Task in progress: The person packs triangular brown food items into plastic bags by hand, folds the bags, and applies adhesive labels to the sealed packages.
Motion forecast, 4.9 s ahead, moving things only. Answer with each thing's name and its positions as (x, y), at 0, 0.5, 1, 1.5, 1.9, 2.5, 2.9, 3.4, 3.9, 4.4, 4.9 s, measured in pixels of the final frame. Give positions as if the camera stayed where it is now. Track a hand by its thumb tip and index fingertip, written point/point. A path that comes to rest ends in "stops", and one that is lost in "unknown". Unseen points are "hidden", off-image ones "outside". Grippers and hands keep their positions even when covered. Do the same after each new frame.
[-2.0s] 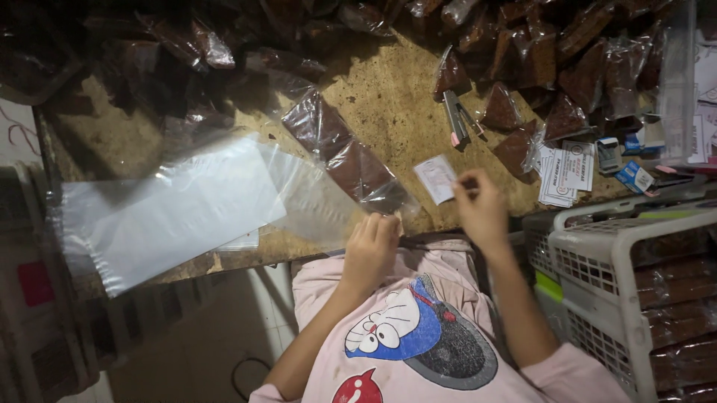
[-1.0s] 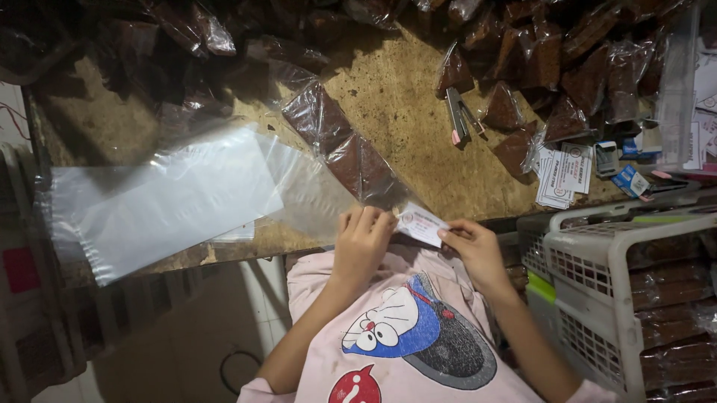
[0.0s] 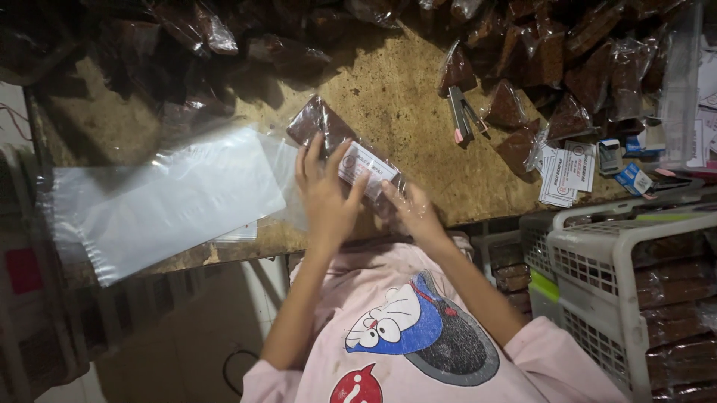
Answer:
clear bag filled with brown triangles: (345, 157) (328, 137) (326, 130) (326, 130) (326, 130) (331, 140) (350, 148) (362, 159) (346, 153) (360, 142) (386, 185)
white printed paper label: (367, 170) (348, 148) (345, 149) (340, 151) (340, 151) (343, 150) (367, 159) (372, 155) (359, 163) hidden hidden
wrapped brown triangle piece: hidden hidden (515, 57) (471, 155) (393, 170) (409, 222) (403, 194) (395, 198) hidden hidden hidden
wrapped brown triangle piece: hidden hidden (365, 125) (399, 175) (389, 179) (405, 222) hidden hidden hidden hidden hidden
left hand: (367, 170)/(350, 144) (356, 143)/(342, 112) (358, 118)/(359, 107) (396, 155)/(380, 159) (414, 173)/(388, 156) (380, 205)/(379, 202) (410, 214)/(406, 214) (446, 230)/(439, 225) (416, 224)/(417, 188) (385, 167)/(368, 109) (398, 203)/(389, 158)
right hand: (379, 185)/(384, 191) (433, 65)/(477, 49) (505, 56)/(518, 28) (490, 187)/(517, 183) (414, 215)/(421, 196) (425, 237)/(411, 196) (411, 197)/(413, 182) (430, 220)/(426, 208) (425, 188)/(406, 192) (415, 71)/(415, 89) (452, 203)/(444, 144)

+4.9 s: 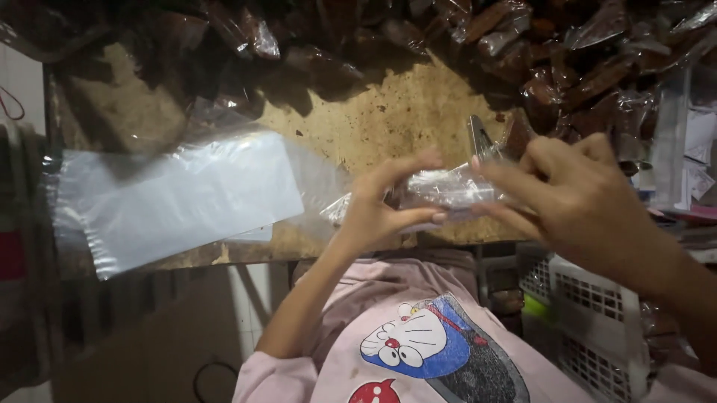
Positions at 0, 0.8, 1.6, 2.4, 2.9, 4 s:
clear bag filled with brown triangles: (431, 196) (446, 201) (455, 200) (448, 199) (426, 196) (427, 185)
metal stapler with pink tip: (479, 139) (479, 139) (479, 139) (520, 133) (515, 175) (484, 172)
left hand: (438, 214)/(434, 171) (455, 203)/(437, 207) (472, 209)/(454, 177) (457, 191)/(453, 184) (473, 197)/(466, 193) (391, 210)/(402, 170)
right hand: (490, 219)/(490, 163) (464, 184)/(464, 175) (457, 150)/(443, 177) (565, 94)/(513, 117) (545, 175)/(503, 169) (463, 185)/(493, 141)

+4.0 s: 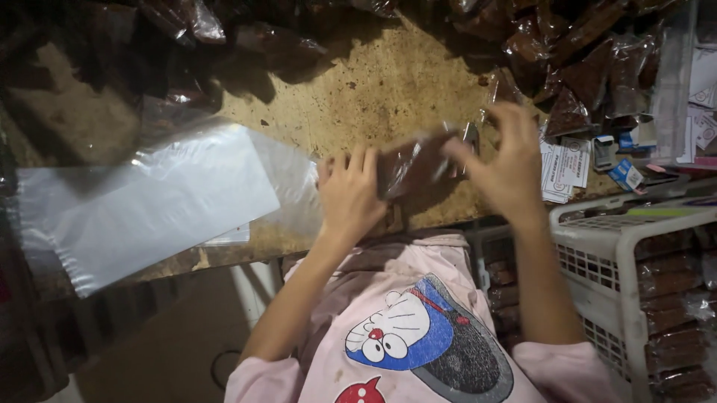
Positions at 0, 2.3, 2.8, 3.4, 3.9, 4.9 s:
bunch of wrapped brown triangles: hidden hidden outside (419, 42) (408, 82) (408, 82)
wrapped brown triangle piece: hidden hidden hidden hidden (422, 145) (405, 173)
left hand: (370, 197)/(376, 153) (349, 201)/(320, 165) outside (426, 34)/(384, 5) (358, 194)/(345, 187) (364, 204)/(365, 214)
right hand: (440, 164)/(469, 111) (487, 12)/outside outside (438, 17)/outside (416, 163)/(428, 135) (375, 202)/(414, 148)

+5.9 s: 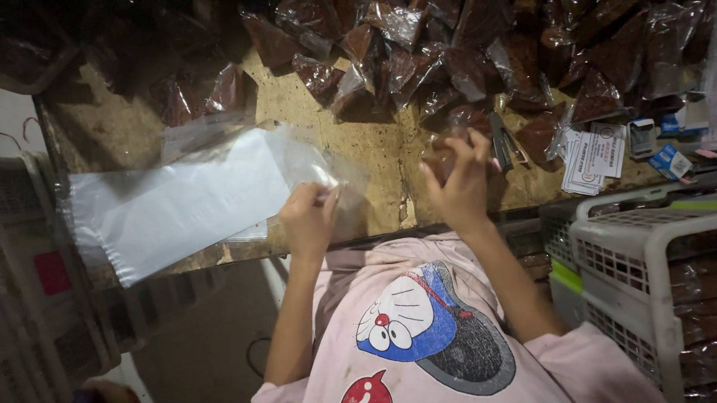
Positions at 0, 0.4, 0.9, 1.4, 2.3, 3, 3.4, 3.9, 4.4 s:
clear plastic bag: (319, 177) (326, 177) (324, 167) (314, 171) (305, 184) (316, 190) (316, 190) (316, 190) (328, 184)
wrapped brown triangle piece: (445, 160) (428, 169) (427, 167) (430, 162) (371, 182) (368, 188) (368, 188) hidden hidden
wrapped brown triangle piece: (355, 93) (355, 93) (355, 93) (355, 93) (355, 93) (354, 82) (364, 121) (380, 143) (353, 164)
wrapped brown triangle piece: hidden hidden hidden hidden hidden (416, 72) (439, 105) (447, 158) (435, 173)
left hand: (338, 189)/(327, 195) (364, 199)/(344, 182) (377, 211)/(351, 180) (358, 207)/(346, 200) (370, 206)/(372, 203) (359, 98)/(342, 77) (361, 129)/(354, 116) (396, 174)/(395, 167) (381, 187)/(362, 144)
right hand: (423, 166)/(448, 144) (407, 179)/(443, 132) (409, 182)/(439, 136) (412, 191)/(444, 135) (371, 197)/(380, 172) (390, 73)/(433, 37) (434, 124)/(446, 98) (459, 148)/(451, 145) (431, 192)/(446, 153)

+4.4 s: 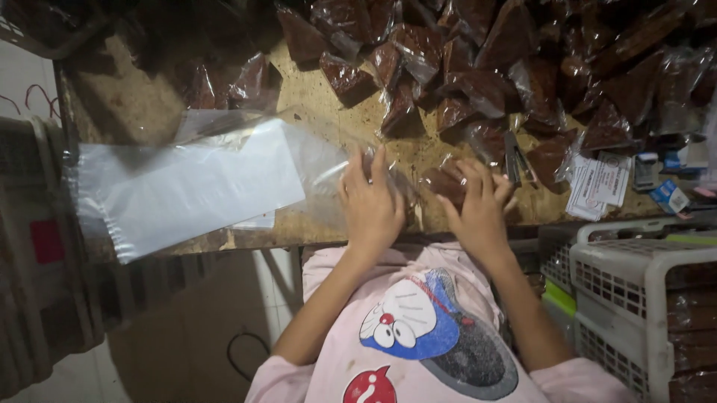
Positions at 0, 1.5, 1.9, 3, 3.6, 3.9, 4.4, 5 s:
clear plastic bag: (353, 179) (363, 172) (369, 180) (368, 166) (359, 167) (351, 166) (359, 173) (359, 173)
wrapped brown triangle piece: (446, 182) (396, 157) hidden hidden hidden hidden hidden hidden
wrapped brown triangle piece: (482, 92) (482, 92) (478, 85) (409, 221) (387, 183) hidden hidden hidden
wrapped brown triangle piece: (398, 112) (398, 112) (400, 112) (402, 221) hidden hidden hidden hidden
wrapped brown triangle piece: (346, 79) (346, 79) (346, 79) (346, 79) (346, 79) (346, 79) (347, 75) (416, 158)
wrapped brown triangle piece: (454, 116) (454, 116) (454, 116) (454, 116) (454, 116) (454, 116) (468, 109) (465, 158)
left hand: (393, 191)/(381, 146) (396, 162)/(377, 133) (405, 128)/(387, 104) (386, 208)/(387, 203) (403, 206)/(398, 205) (410, 217)/(394, 203) (348, 92)/(357, 75) (404, 190)/(405, 189)
right hand: (439, 200)/(458, 165) (415, 177)/(415, 172) (471, 102)/(481, 65) (411, 249)/(393, 202) (409, 214)/(409, 189) (410, 227)/(405, 213) (434, 125)/(458, 97) (461, 146)/(451, 133)

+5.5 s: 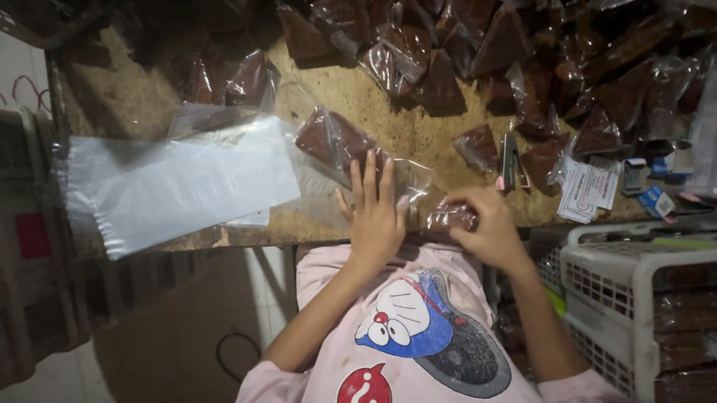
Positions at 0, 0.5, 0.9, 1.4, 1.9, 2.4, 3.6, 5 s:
clear plastic bag: (353, 160) (356, 156) (344, 143) (359, 137) (361, 141) (355, 132) (383, 150) (330, 112)
wrapped brown triangle piece: (451, 217) (414, 196) hidden hidden hidden hidden hidden hidden
wrapped brown triangle piece: (477, 148) (477, 148) (477, 148) (477, 148) (477, 148) (477, 148) (477, 148) (441, 143)
white printed paper label: hidden hidden hidden (589, 177) (582, 191) (501, 211) (447, 188) (344, 135)
left hand: (404, 198)/(390, 160) (415, 214)/(424, 191) (374, 192)/(375, 187) (384, 200)/(393, 165) (415, 209)/(413, 176) (413, 191)/(412, 166) (409, 199)/(408, 188) (415, 129)/(393, 85)
right hand: (452, 235)/(444, 203) (432, 216)/(436, 170) (405, 197)/(400, 189) (596, 191)/(631, 175) (594, 192)/(643, 192) (523, 203)/(527, 180) (460, 197)/(468, 192) (443, 91)/(455, 71)

